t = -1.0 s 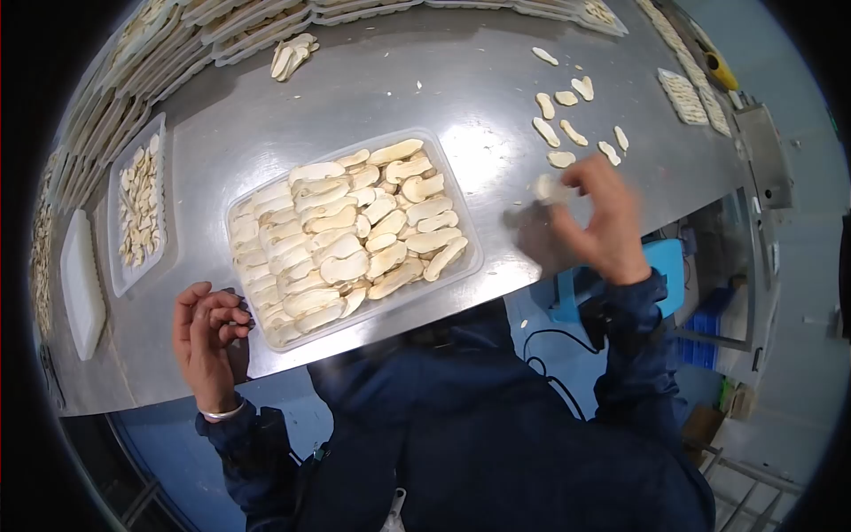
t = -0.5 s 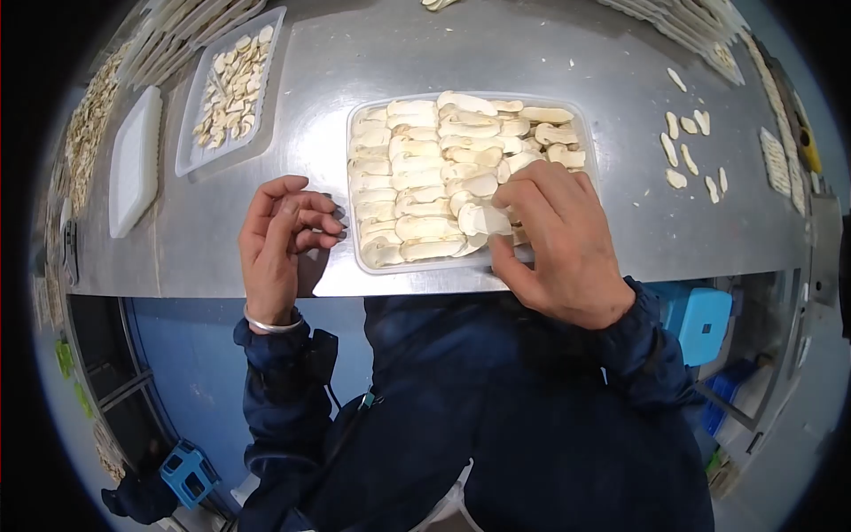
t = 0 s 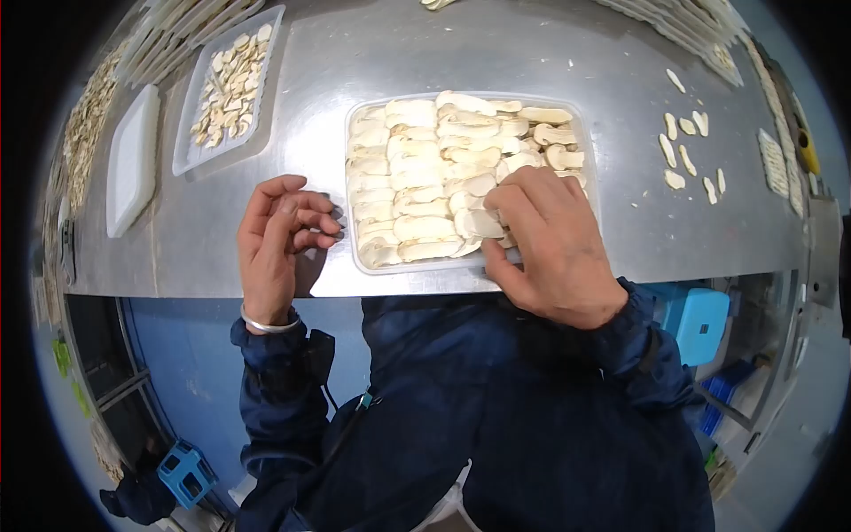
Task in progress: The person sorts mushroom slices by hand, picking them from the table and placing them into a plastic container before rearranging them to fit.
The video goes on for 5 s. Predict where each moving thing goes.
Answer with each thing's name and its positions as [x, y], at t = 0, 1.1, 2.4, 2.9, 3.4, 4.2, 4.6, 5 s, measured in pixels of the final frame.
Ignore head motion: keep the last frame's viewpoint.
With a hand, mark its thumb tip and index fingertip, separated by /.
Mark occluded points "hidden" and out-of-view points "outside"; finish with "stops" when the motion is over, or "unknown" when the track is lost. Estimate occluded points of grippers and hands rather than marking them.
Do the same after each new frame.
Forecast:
long narrow mushroom slice: [668, 150] [671, 139] [568, 214] [477, 244] [479, 245] [470, 248] [475, 246] [478, 246]
right hand: [504, 243]/[505, 214] [681, 166]/[671, 142] [600, 237]/[606, 210] [502, 261]/[499, 235] [623, 207]/[621, 176] [521, 269]/[488, 238] [531, 259]/[512, 229] [535, 248]/[532, 230]

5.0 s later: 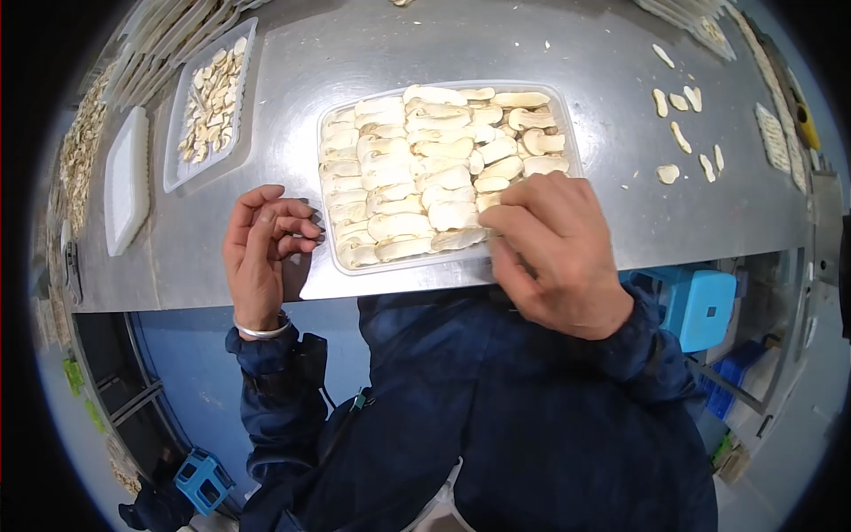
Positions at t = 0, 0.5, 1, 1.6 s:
long narrow mushroom slice: [459, 239] [453, 241] [570, 177] [646, 138]
right hand: [512, 238]/[505, 220] [481, 244]/[480, 231] [568, 225]/[579, 210] [709, 109]/[707, 101]

